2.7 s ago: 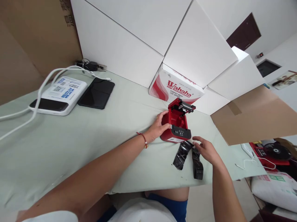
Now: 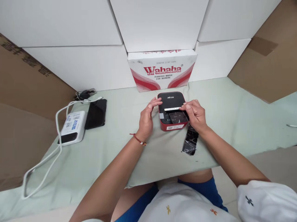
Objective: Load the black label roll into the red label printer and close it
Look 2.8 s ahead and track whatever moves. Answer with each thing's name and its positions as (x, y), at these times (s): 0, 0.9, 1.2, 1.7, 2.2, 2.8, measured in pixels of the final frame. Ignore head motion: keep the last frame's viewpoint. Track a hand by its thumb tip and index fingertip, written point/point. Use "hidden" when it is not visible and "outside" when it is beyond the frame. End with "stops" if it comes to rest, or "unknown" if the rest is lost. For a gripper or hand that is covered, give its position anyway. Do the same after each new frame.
black label roll: (178, 117) (178, 117) (173, 119) (172, 117) (192, 111) (217, 148)
red label printer with black lid: (172, 111) (169, 113) (169, 112) (166, 110) (170, 111) (170, 111)
left hand: (152, 105)/(163, 104) (158, 118)/(148, 98) (161, 118)/(147, 98) (160, 117)/(153, 101) stops
right hand: (188, 106)/(179, 112) (181, 114)/(176, 106) (179, 127)/(175, 126) (174, 110)/(170, 109) (195, 107)/(187, 104) (195, 129)/(190, 124)

